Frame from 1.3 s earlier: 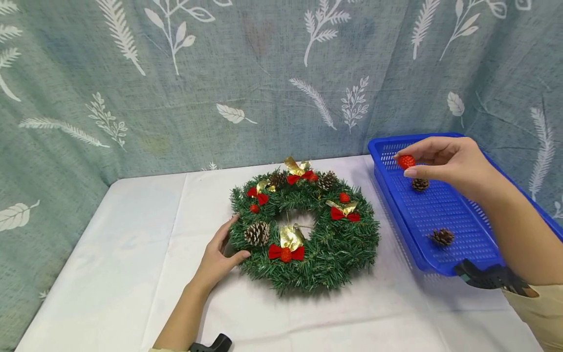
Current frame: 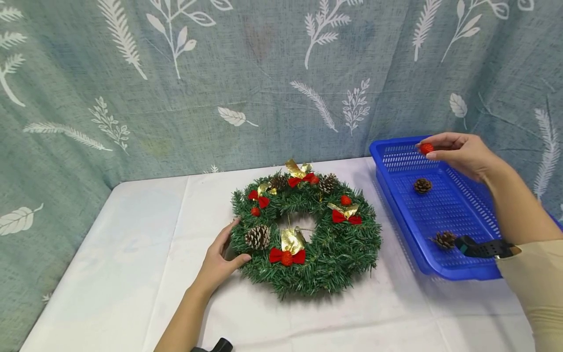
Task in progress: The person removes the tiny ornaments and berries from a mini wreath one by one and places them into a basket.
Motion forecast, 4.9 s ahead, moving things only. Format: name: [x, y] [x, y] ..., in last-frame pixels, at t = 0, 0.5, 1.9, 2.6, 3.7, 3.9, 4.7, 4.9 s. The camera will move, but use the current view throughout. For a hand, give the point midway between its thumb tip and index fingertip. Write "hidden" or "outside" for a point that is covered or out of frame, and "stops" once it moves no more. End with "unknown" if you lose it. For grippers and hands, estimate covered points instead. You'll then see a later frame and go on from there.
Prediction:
small red berry ornament: [426, 149] [433, 150] [403, 190] stops
right hand: [412, 150] [420, 154] [386, 193] [387, 182] [398, 146] [393, 143] [349, 168] [336, 187]

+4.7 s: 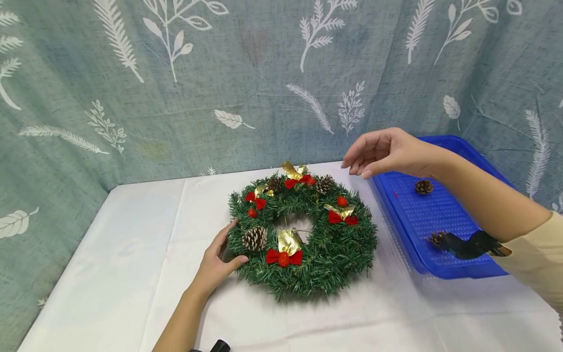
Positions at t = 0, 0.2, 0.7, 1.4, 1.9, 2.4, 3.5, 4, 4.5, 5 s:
right hand: [344, 169] [331, 187] [313, 227] [299, 252] [294, 251] [282, 251] [267, 259] [266, 261] [269, 255] [274, 253]

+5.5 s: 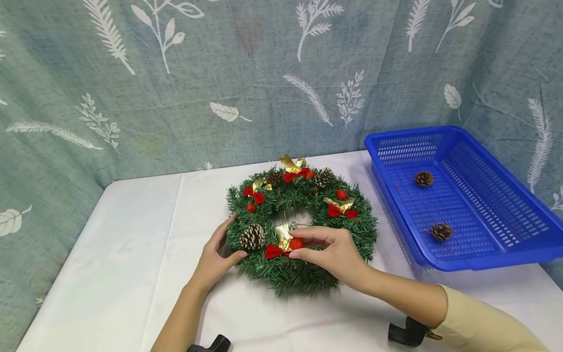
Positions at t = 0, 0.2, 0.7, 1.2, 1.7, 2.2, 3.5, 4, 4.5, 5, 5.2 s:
small red berry ornament: [296, 243] [304, 240] [324, 222] [352, 203] [378, 171] [407, 142] [429, 144] [426, 152] [414, 168] [410, 185] [410, 189]
right hand: [281, 244] [287, 239] [309, 222] [335, 201] [362, 172] [392, 140] [416, 143] [412, 154] [400, 169] [397, 185] [397, 190]

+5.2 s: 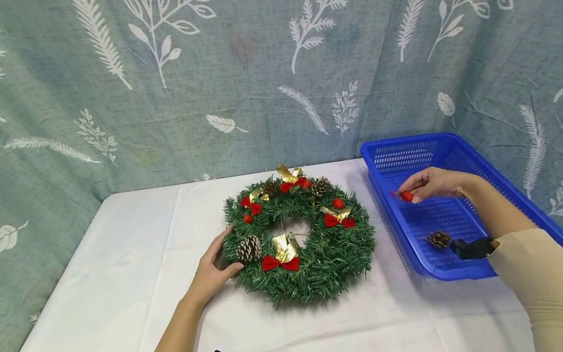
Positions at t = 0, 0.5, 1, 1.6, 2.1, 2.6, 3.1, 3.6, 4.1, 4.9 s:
small red berry ornament: [406, 197] [404, 206] [402, 209] hidden hidden hidden hidden hidden hidden hidden
right hand: [394, 198] [392, 205] [388, 194] [393, 174] [396, 166] [393, 171] [387, 181] [371, 198] [354, 189] [343, 205]

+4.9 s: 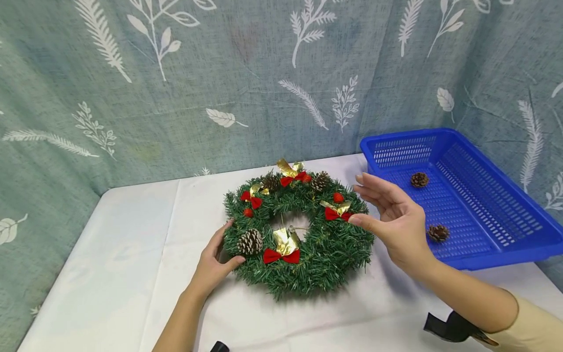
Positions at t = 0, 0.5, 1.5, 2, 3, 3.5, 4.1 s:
right hand: [345, 197] [327, 211] [286, 226] [266, 227] [239, 234] [235, 240] [235, 241]

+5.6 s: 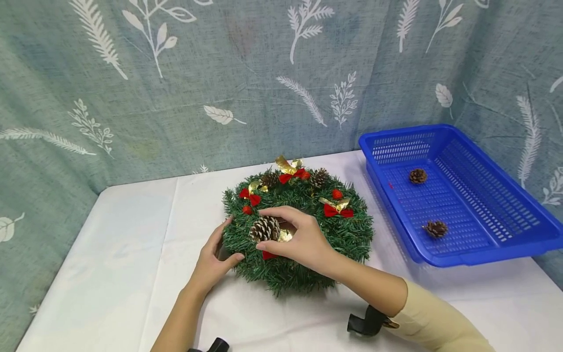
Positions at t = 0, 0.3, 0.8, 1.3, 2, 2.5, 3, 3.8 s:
large white-tipped pine cone: [265, 230] [282, 224] [318, 214] [355, 210] [409, 193] [425, 193] [424, 213] [424, 233]
right hand: [249, 229] [267, 224] [302, 213] [339, 209] [394, 193] [410, 190] [407, 212] [403, 227]

